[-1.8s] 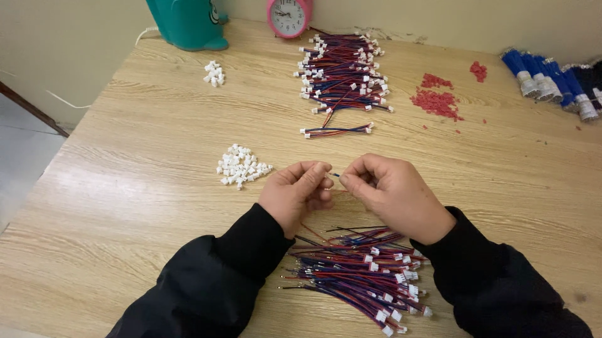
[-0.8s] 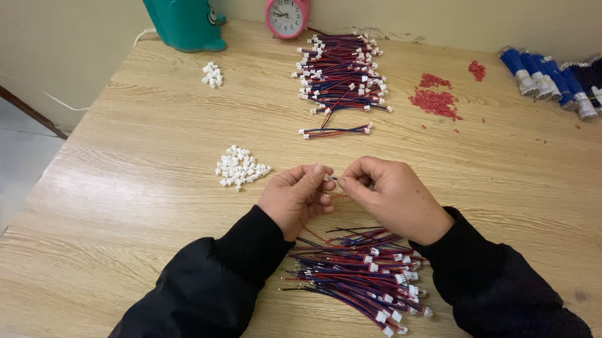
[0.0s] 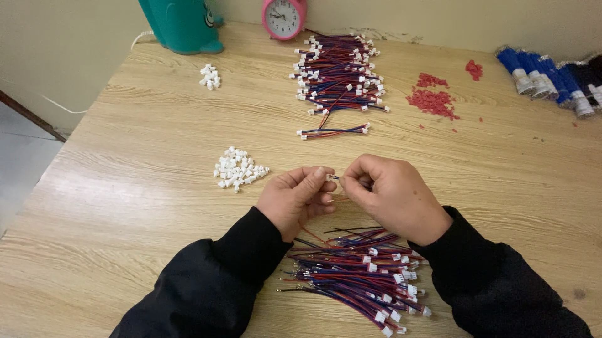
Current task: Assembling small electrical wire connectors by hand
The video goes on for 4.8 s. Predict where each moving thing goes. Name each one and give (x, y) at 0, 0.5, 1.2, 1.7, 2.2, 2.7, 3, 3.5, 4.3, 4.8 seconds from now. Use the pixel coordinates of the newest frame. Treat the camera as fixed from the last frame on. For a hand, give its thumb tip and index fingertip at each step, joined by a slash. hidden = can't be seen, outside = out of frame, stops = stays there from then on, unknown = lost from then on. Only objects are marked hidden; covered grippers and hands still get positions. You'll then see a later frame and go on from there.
short red, blue and black cable: (341, 180) (342, 183) (341, 183) (341, 184) (340, 183) (339, 181) (338, 179) (350, 151) (346, 160) (346, 161)
small white connector housing: (329, 177) (330, 178) (328, 178) (328, 180) (329, 180) (331, 178) (331, 175) (341, 150) (335, 157) (336, 159)
left hand: (323, 169)/(332, 173) (324, 174)/(329, 173) (322, 173)/(329, 170) (322, 173)/(329, 172) (323, 173)/(329, 172) (326, 176)/(331, 176) (328, 173)/(330, 173) (336, 149)/(339, 149) (329, 152)/(334, 151) (329, 151)/(334, 150)
right hand: (346, 181)/(347, 185) (343, 184)/(346, 187) (345, 184)/(348, 186) (344, 187)/(347, 188) (343, 185)/(347, 186) (342, 182)/(342, 184) (340, 178)/(339, 181) (354, 154)/(351, 155) (348, 158)/(349, 159) (351, 158)/(350, 161)

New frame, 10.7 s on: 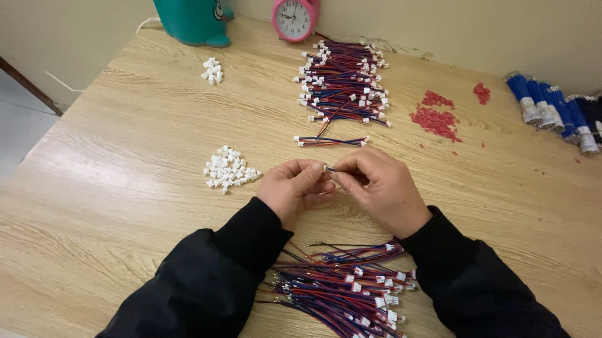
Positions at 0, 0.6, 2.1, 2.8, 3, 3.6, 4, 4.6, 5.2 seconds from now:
left hand: (320, 165)/(324, 168) (325, 168)/(325, 171) (315, 159)/(317, 164) (317, 165)/(316, 157) (318, 166)/(316, 158) (317, 166)/(318, 158) stops

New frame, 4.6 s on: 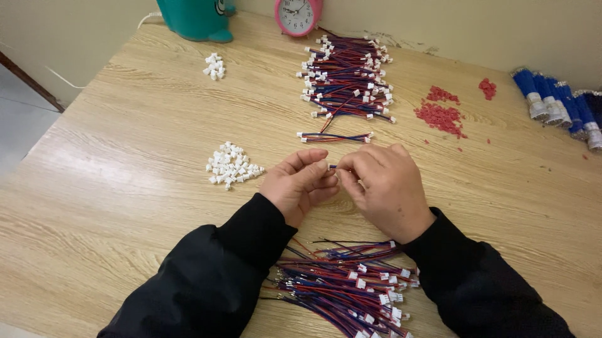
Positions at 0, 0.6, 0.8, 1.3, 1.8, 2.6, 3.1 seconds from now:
small white connector housing: (327, 167) (330, 164) (328, 166) (311, 163) stops
bundle of cables with one bare end: (343, 284) (343, 284) (343, 284) (343, 284) (343, 284) (359, 287) (361, 223)
dark-framed eyeglasses: hidden hidden hidden hidden hidden (486, 294) (579, 260)
left hand: (324, 164)/(324, 156) (325, 163)/(325, 155) (322, 163)/(322, 155) (247, 153)/(250, 128) outside outside/(364, 260) (353, 247)/(353, 214)
right hand: (336, 167)/(340, 169) (337, 167)/(338, 167) (335, 168)/(337, 167) (464, 184)/(458, 167) outside (537, 309)/(531, 293) outside

